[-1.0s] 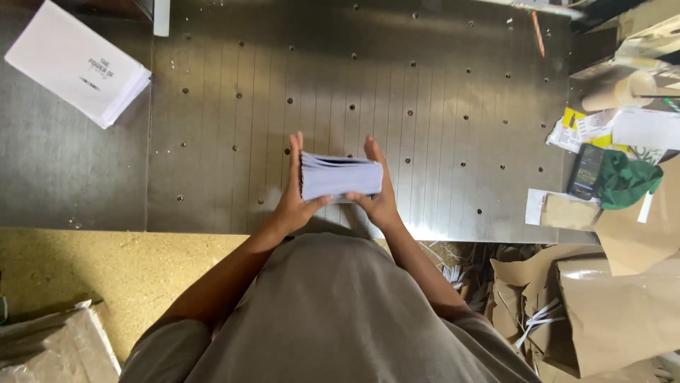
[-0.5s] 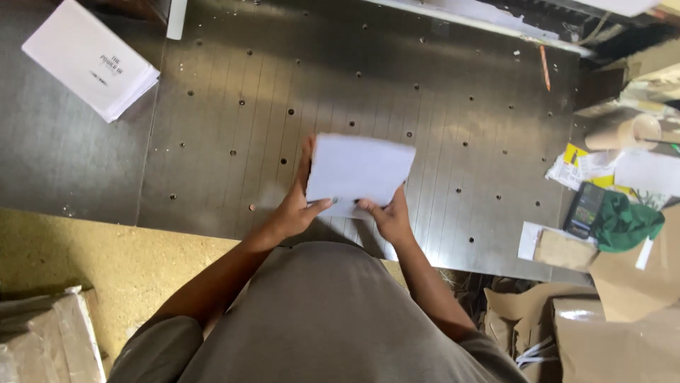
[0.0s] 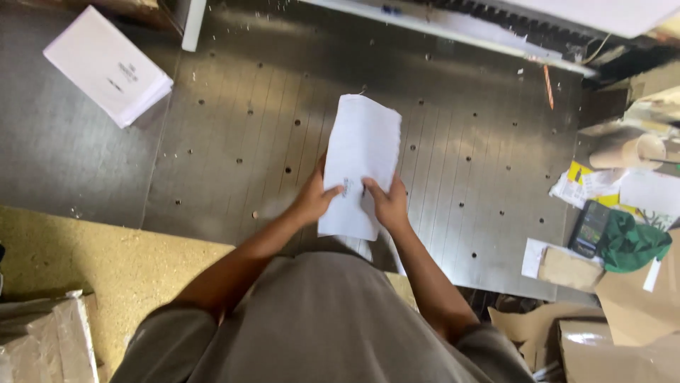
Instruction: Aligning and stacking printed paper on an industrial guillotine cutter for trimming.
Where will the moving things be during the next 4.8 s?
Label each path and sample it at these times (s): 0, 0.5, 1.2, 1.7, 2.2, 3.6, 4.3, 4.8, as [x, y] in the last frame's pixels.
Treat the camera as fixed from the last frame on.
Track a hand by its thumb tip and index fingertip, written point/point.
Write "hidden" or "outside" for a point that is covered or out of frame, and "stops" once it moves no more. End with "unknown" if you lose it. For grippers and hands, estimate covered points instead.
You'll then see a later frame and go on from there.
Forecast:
stack of white printed sheets: [360, 163] [359, 180] [361, 178] [367, 195] [362, 156] [362, 208] [362, 207] [374, 209]
left hand: [344, 185]/[331, 145] [347, 192]/[332, 153] [346, 204]/[328, 160] [345, 214]/[324, 160] [344, 190]/[345, 169] [339, 220]/[327, 170] [328, 220]/[340, 184] [328, 219]/[331, 193]
right hand: [364, 177]/[374, 165] [364, 183]/[378, 169] [356, 194]/[387, 169] [368, 219]/[403, 181] [372, 187]/[388, 169] [363, 221]/[389, 201] [359, 221]/[383, 198] [347, 217]/[354, 204]

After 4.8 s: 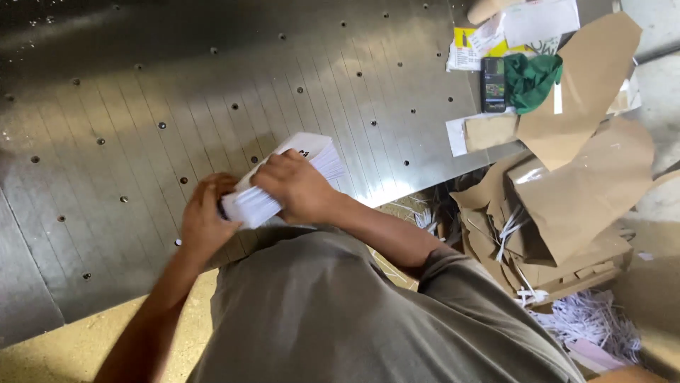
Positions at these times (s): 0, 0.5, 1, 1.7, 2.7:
stack of white printed sheets: [285, 181] [285, 185] [282, 191] [280, 190] [253, 186]
left hand: [249, 214]/[234, 189] [266, 202]/[248, 194] [263, 207]/[250, 199] [264, 208]/[244, 200] [240, 201]/[215, 184]
right hand: [260, 205]/[258, 189] [257, 199]/[251, 194] [262, 203]/[244, 192] [248, 200]/[244, 198] [261, 198]/[270, 160]

